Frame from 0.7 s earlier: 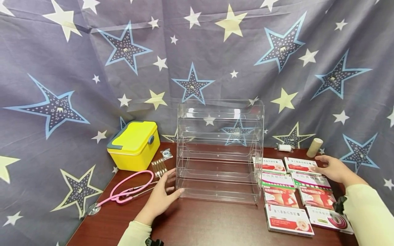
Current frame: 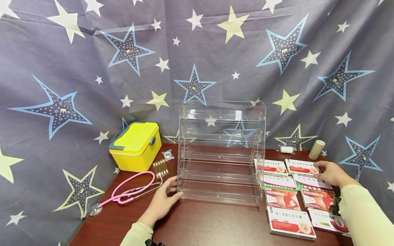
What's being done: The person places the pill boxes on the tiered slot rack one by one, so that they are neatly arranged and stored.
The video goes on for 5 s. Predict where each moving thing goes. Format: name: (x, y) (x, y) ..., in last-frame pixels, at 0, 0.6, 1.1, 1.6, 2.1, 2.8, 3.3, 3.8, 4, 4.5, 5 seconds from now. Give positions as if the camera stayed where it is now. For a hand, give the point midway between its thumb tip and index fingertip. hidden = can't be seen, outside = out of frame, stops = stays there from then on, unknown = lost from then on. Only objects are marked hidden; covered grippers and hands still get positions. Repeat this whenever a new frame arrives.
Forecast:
white and red pill box: (303, 167) (303, 167) (304, 166) (304, 167) (310, 140) (239, 86) (211, 100) (203, 106) stops
right hand: (310, 170) (307, 167) (308, 165) (313, 162) (324, 140) (255, 85) (223, 95) (213, 100) stops

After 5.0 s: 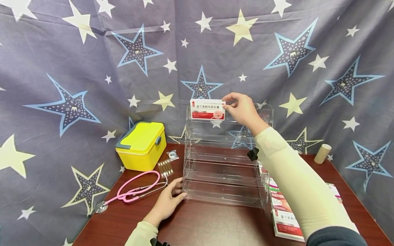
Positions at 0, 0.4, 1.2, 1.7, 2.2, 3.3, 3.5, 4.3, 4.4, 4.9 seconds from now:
white and red pill box: (274, 168) (274, 168) (274, 168) (278, 169) (281, 168) (287, 163) (291, 151) (290, 82) (281, 82) (258, 92)
right hand: (219, 104) (250, 101) (277, 162) (280, 167) (283, 167) (292, 160) (298, 152) (301, 93) (293, 91) (272, 93)

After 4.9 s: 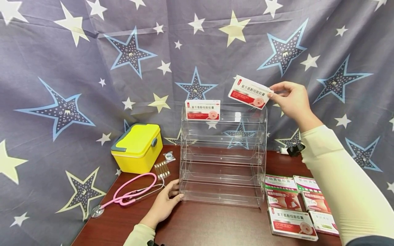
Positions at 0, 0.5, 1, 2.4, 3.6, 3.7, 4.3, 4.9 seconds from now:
white and red pill box: (251, 92) (245, 107) stops
white pill box with green and magenta stripes: (307, 184) (307, 184) (307, 184) (307, 184) (314, 184) (314, 184) (315, 184) (318, 184)
right hand: (265, 93) (258, 100) (258, 103) (294, 127) (319, 183) (319, 183) (320, 182) (327, 177)

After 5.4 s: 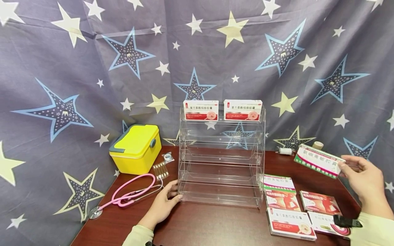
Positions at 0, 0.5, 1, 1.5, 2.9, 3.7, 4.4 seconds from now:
white pill box with green and magenta stripes: (319, 161) (305, 137) (234, 123) (210, 126) (200, 132) stops
right hand: (333, 160) (323, 135) (250, 118) (220, 120) (210, 126) (275, 135) (281, 173)

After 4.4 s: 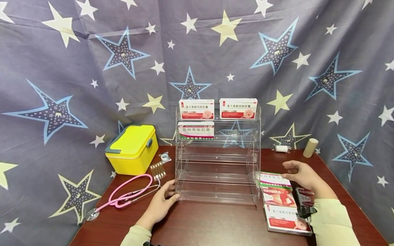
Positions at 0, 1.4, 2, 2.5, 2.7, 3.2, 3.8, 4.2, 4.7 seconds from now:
white pill box with green and magenta stripes: (275, 181) (272, 180) (274, 178) (277, 175) (280, 168) (299, 125) (252, 111) (239, 121) (237, 127)
right hand: (277, 170) (279, 176) (278, 177) (283, 172) (288, 166) (310, 133) (269, 112) (253, 116) (248, 120)

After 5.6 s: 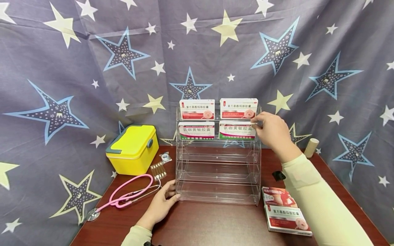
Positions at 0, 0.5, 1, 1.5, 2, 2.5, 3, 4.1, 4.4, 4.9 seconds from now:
red pill box with a figure picture: (308, 197) (308, 197) (308, 197) (308, 197) (317, 199) (318, 200) (319, 197) (315, 168) (283, 146) (217, 144)
right hand: (248, 123) (248, 123) (269, 133) (309, 180) (316, 195) (317, 196) (319, 192) (328, 170) (299, 147) (229, 141)

